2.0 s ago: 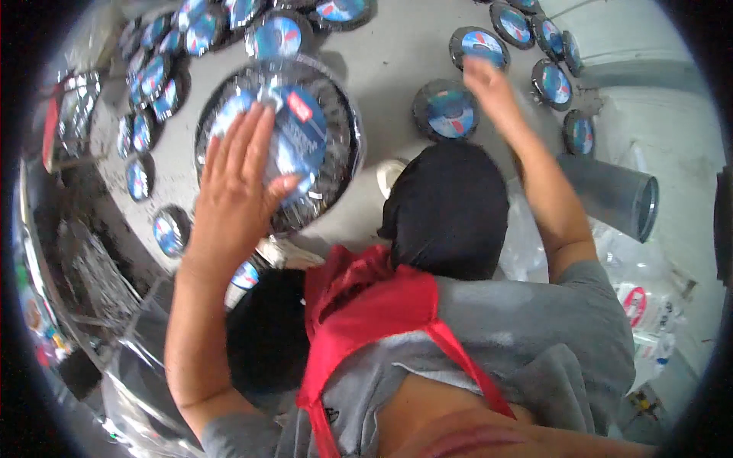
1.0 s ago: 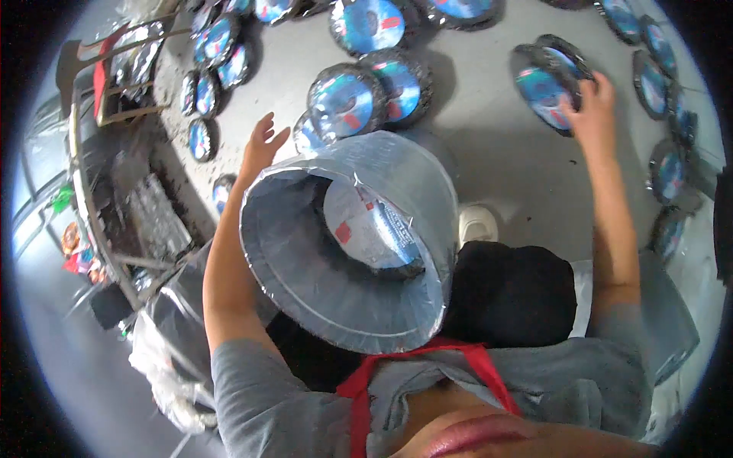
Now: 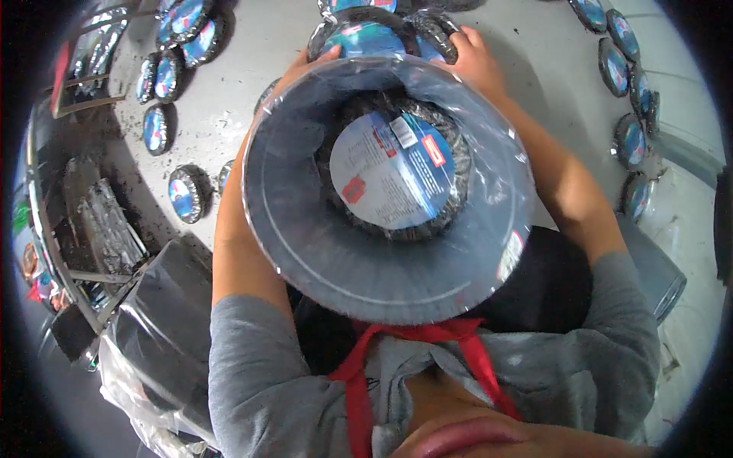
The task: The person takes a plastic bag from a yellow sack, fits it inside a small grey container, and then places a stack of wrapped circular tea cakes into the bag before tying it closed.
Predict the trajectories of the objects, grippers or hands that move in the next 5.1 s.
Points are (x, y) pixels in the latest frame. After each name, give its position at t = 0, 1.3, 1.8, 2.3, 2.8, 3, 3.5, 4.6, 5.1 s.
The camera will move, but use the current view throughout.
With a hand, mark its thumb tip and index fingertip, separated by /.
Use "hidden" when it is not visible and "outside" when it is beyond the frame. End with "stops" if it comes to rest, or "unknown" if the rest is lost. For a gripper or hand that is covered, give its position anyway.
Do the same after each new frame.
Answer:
clear plastic bag: (387, 189) (387, 189) (387, 189) (400, 133) (381, 175) (431, 306) (470, 235) outside outside
wrapped round tea cake with blue label: (364, 41) (396, 341) (353, 256) (384, 252) (397, 212) (425, 213) (444, 207) hidden hidden
left hand: (337, 47)/(329, 44) (183, 198)/(214, 134) (341, 150)/(290, 63) (325, 140)/(340, 99) (385, 213)/(413, 169) (406, 227)/(434, 185) (357, 224)/(276, 161) (249, 169)/(315, 127) (243, 349)/(170, 287)
right hand: (437, 63)/(453, 36) (497, 242)/(477, 124) (462, 183)/(503, 83) (508, 157)/(493, 145) (497, 214)/(488, 218) (548, 330)/(535, 331) (576, 316)/(628, 247) unknown

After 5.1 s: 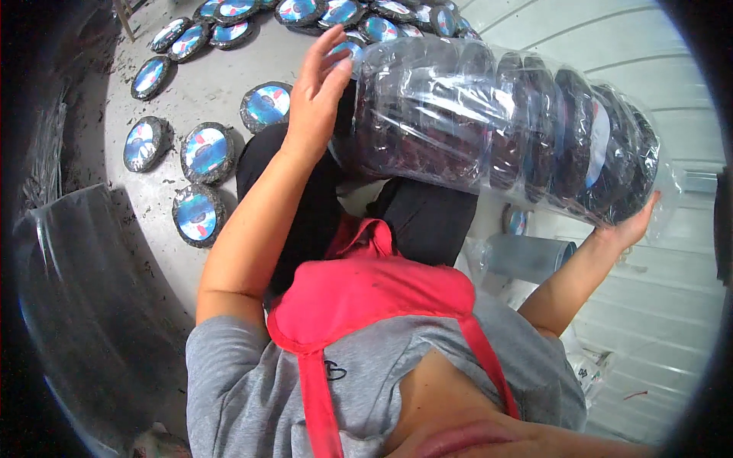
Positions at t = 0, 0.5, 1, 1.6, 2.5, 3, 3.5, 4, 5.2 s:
small grey container: (357, 169) (357, 169) (357, 169) (357, 169) (357, 169) (357, 169) (371, 122) (371, 74) (380, 83)
clear plastic bag: (504, 124) (530, 125) (533, 131) (545, 135) (569, 117) (628, 103) (644, 149) (458, 180) (399, 205)
left hand: (355, 66)/(347, 33) (400, 104)/(396, 58) (436, 105)/(436, 57) (463, 111)/(460, 60) (481, 109)/(494, 77) (370, 49)/(352, 12) (345, 114)/(322, 109) (352, 37)/(341, 20) (402, 240)/(422, 227)
right hand: (653, 195)/(640, 169) (645, 191)/(635, 166) (639, 189)/(628, 161) (642, 187)/(629, 158) (634, 114)/(623, 94) (677, 127)/(676, 104) (622, 116)/(629, 100) (469, 208)/(471, 197) (463, 204)/(454, 204)

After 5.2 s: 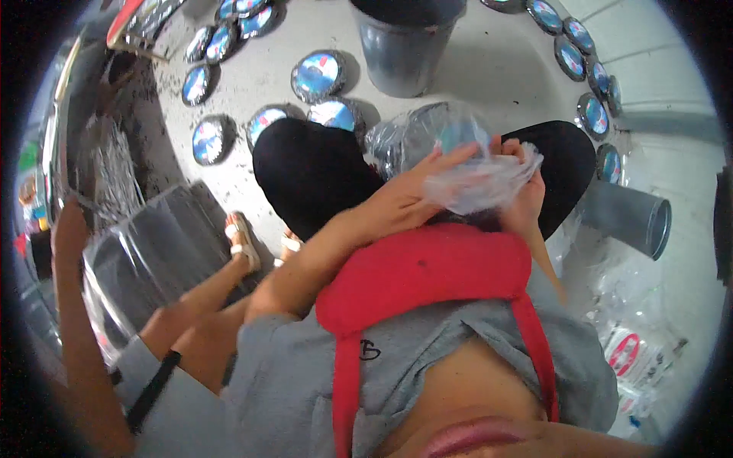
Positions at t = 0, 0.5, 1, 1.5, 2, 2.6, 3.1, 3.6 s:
clear plastic bag: (447, 160) (440, 158) (413, 139) (403, 148) (399, 149) (394, 144) (412, 149) (417, 146)
left hand: (447, 203)/(471, 186) (399, 137)/(409, 129) (432, 165)/(442, 156) (427, 165)/(460, 141) (431, 176)/(409, 120) (459, 211)/(454, 129) (438, 187)/(429, 144) (410, 168)/(417, 160)
right hand: (528, 152)/(515, 154) (487, 131)/(485, 146) (441, 143)/(423, 158) (436, 182)/(420, 169) (432, 154)/(422, 179) (444, 165)/(424, 153) (435, 152)/(418, 145) (435, 192)/(426, 186)

